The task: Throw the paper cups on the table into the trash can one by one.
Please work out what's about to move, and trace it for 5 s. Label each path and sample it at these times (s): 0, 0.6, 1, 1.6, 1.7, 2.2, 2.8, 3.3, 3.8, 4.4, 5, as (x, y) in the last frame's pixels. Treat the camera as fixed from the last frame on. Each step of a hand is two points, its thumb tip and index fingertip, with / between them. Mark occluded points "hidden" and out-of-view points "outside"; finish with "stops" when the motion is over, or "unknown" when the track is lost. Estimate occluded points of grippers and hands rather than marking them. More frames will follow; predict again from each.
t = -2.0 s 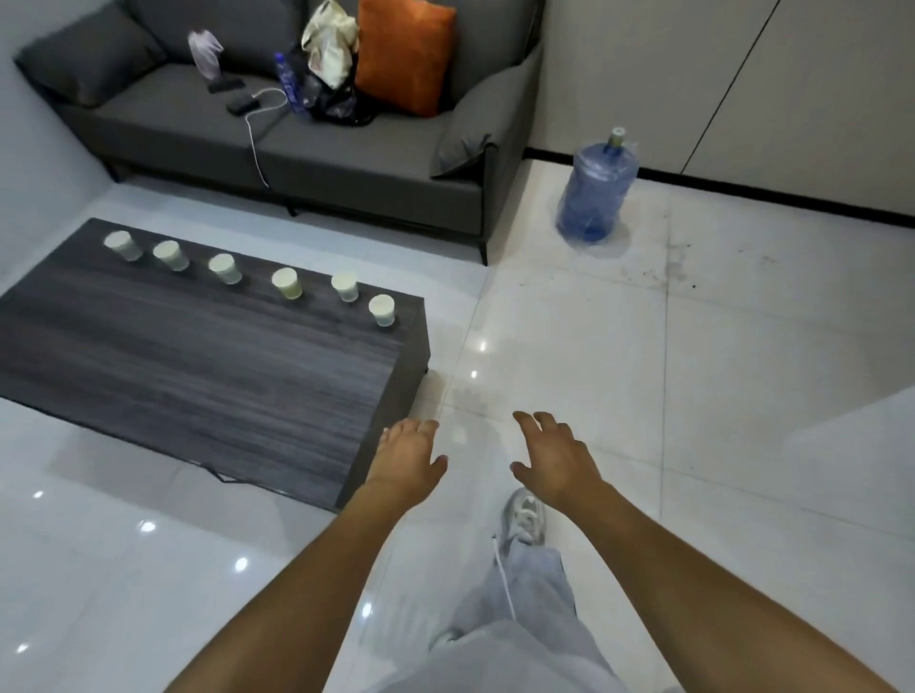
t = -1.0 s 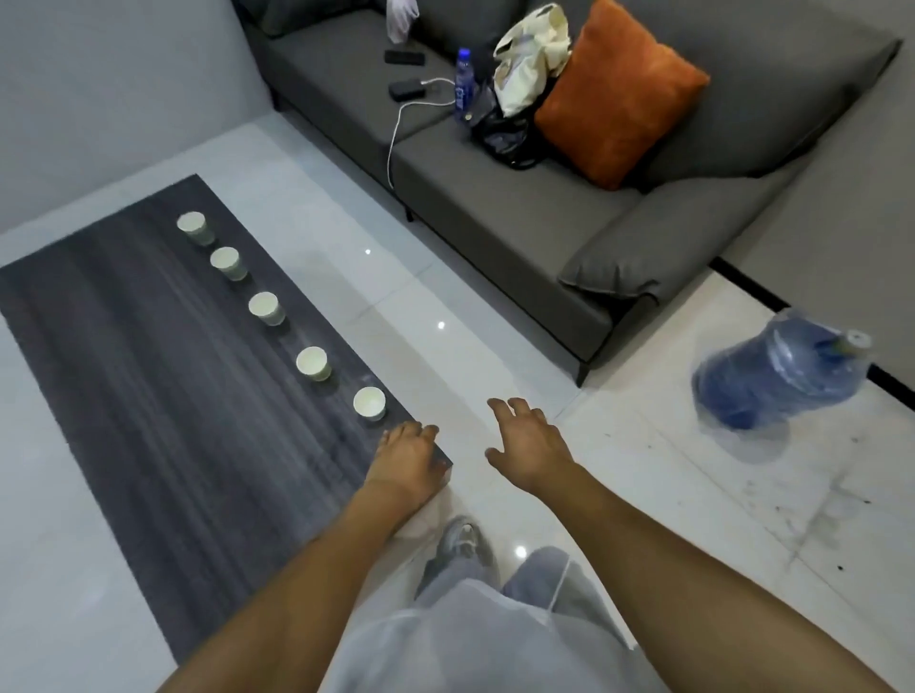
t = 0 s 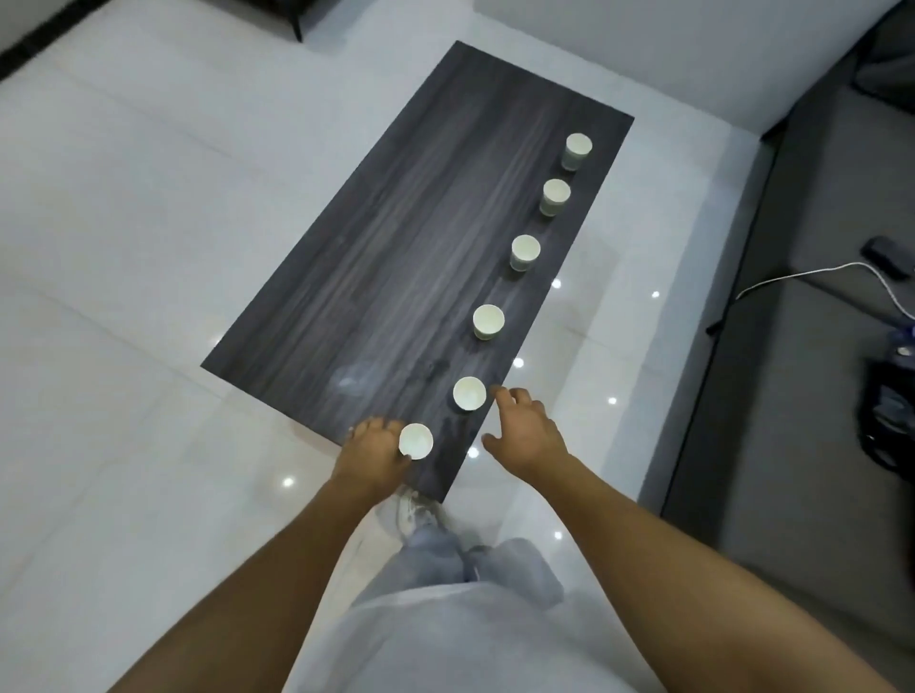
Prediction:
white paper cup: (416, 442) (416, 442) (418, 440) (263, 553) (225, 580) outside outside outside outside outside outside
white paper cup: (469, 393) (469, 393) (464, 407) (352, 453) (302, 486) outside outside outside outside outside outside
left hand: (407, 453)/(395, 431) (428, 430)/(416, 409) (430, 456)/(417, 426) (310, 528)/(300, 492) (255, 571)/(244, 534) outside outside outside outside outside outside
right hand: (481, 432)/(493, 387) (455, 404)/(455, 368) (464, 422)/(449, 389) (357, 465)/(329, 439) (307, 496)/(276, 472) outside outside outside outside outside outside

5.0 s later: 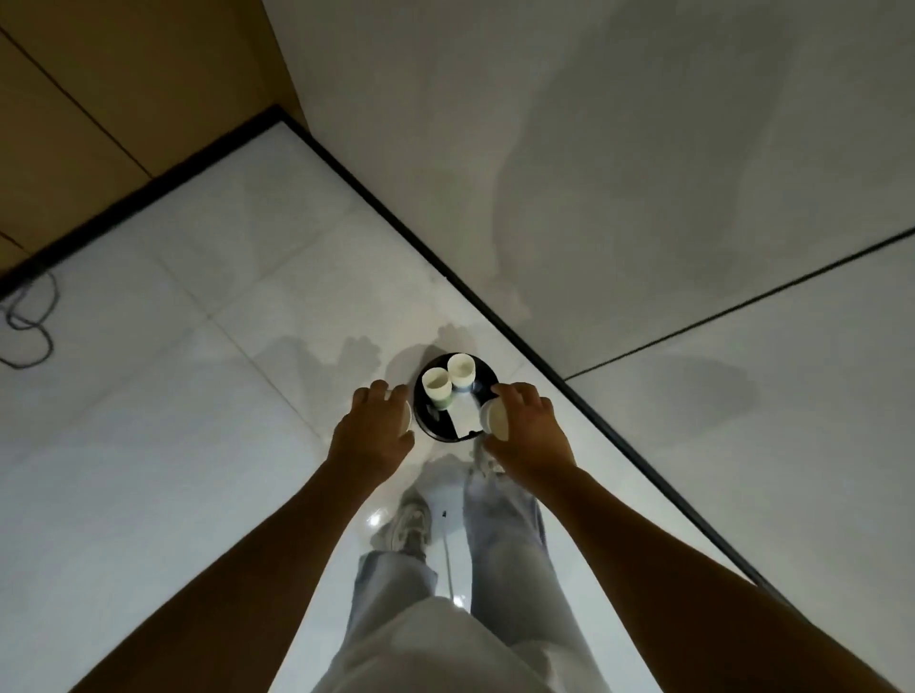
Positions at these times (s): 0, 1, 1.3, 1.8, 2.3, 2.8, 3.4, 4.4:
white paper cup: (403, 416) (440, 369) (443, 385) (433, 362) hidden hidden hidden hidden
white paper cup: (495, 417) (456, 363) (460, 375) (454, 353) hidden hidden hidden hidden
left hand: (412, 428)/(402, 384) (446, 372)/(433, 351) (449, 389)/(437, 364) (431, 364)/(415, 341) (408, 383)/(376, 363) outside outside unknown
right hand: (486, 434)/(496, 382) (456, 373)/(453, 347) (458, 384)/(454, 357) (458, 362)/(452, 333) (443, 376)/(415, 345) (391, 678)/(321, 678) outside unknown

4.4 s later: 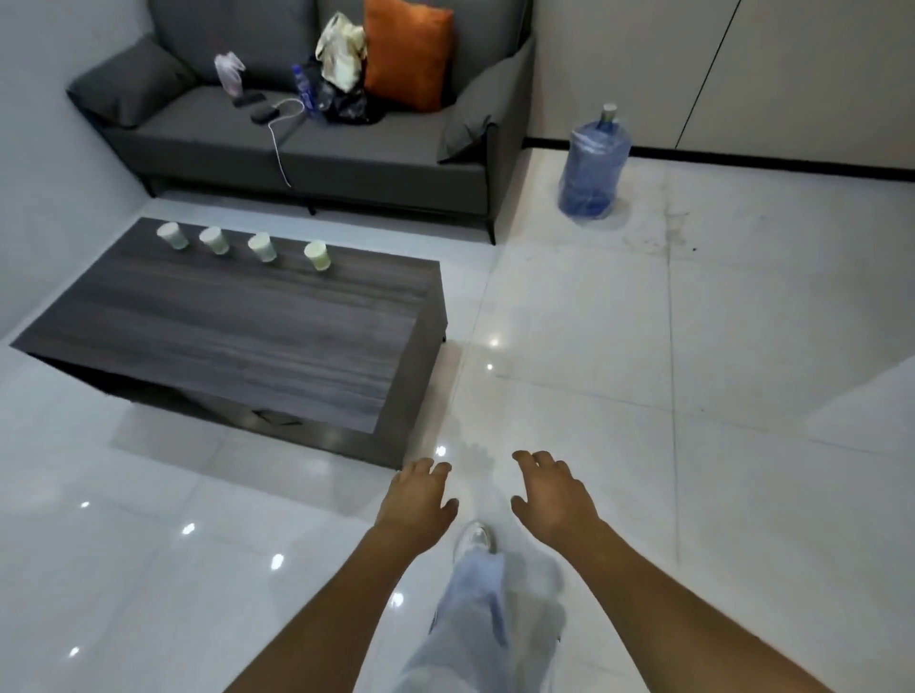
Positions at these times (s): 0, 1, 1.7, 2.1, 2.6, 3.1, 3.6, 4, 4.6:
white and yellow-green paper cup: (317, 256) (317, 256) (317, 256) (317, 256) (317, 256) (317, 256) (317, 256) (320, 244) (362, 195)
white paper cup: (262, 247) (262, 247) (262, 247) (262, 247) (262, 247) (262, 247) (262, 247) (277, 240) (311, 193)
left hand: (459, 495)/(448, 461) (455, 183)/(447, 185) (382, 121)/(368, 125) (339, 117)/(326, 126) (295, 164)/(287, 177) (290, 211)/(285, 226) (314, 240)/(299, 258) (319, 235)/(307, 251) (361, 183)/(357, 198)
right hand: (518, 493)/(515, 450) (499, 163)/(490, 152) (405, 100)/(390, 97) (349, 87)/(331, 88) (281, 130)/(261, 138) (255, 193)/(239, 205) (274, 240)/(252, 253) (281, 233)/(269, 247) (312, 184)/(308, 200)

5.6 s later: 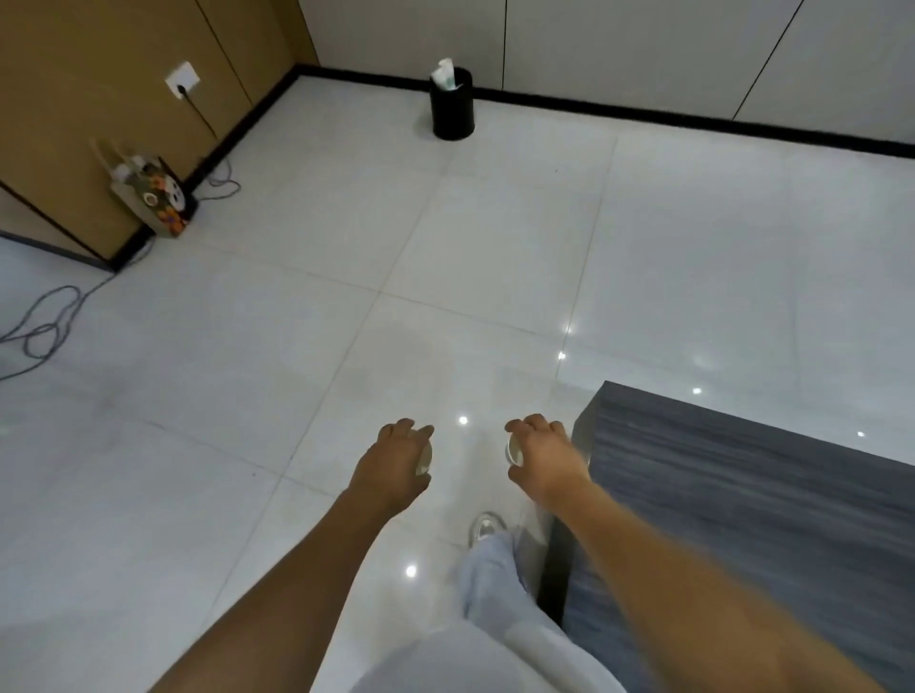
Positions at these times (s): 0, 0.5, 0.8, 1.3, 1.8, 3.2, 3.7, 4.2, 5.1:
white and yellow-green paper cup: (423, 456) (412, 237) (397, 128) (431, 29) outside (428, 16) (437, 64) (438, 63) hidden
white paper cup: (515, 449) (483, 231) (453, 127) (485, 36) outside (446, 8) (444, 61) (444, 61) hidden
left hand: (428, 468)/(428, 418) (416, 243)/(415, 215) (399, 134)/(400, 112) (433, 31)/(433, 19) outside (432, 16)/(422, 16) (442, 63)/(435, 64) (442, 62)/(432, 62) outside
right hand: (519, 463)/(508, 423) (485, 239)/(480, 213) (454, 134)/(450, 114) (484, 40)/(482, 26) outside (446, 7)/(442, 4) (444, 61)/(438, 59) (444, 63)/(436, 59) outside

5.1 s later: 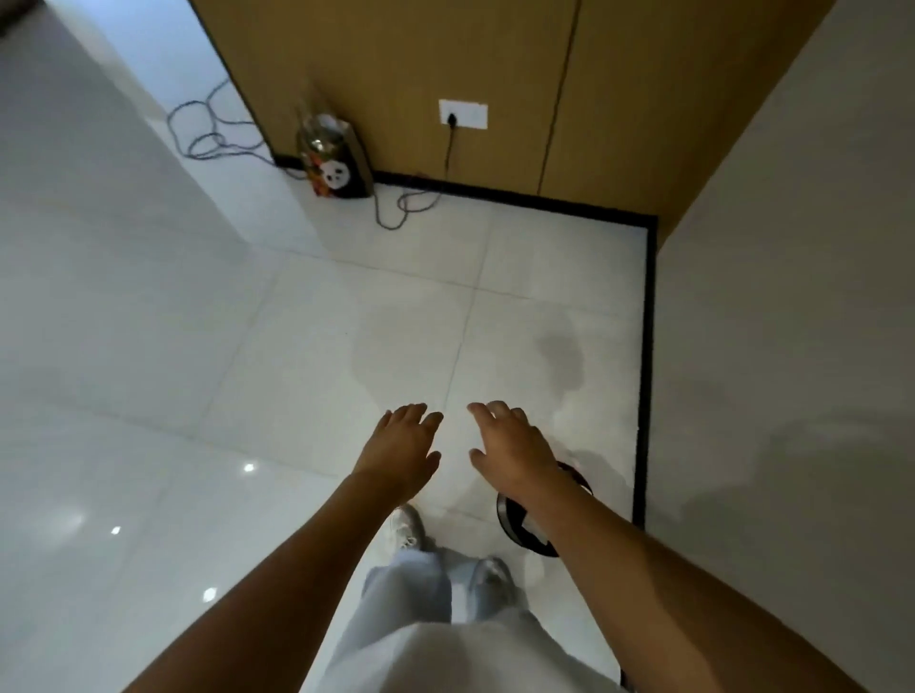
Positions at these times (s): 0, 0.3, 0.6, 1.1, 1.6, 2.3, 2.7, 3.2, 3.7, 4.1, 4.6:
left hand: (442, 445)/(439, 401) (231, 542)/(215, 494) outside outside outside outside outside outside outside outside unknown
right hand: (471, 442)/(471, 398) (271, 507)/(255, 459) outside outside outside outside outside outside outside outside unknown

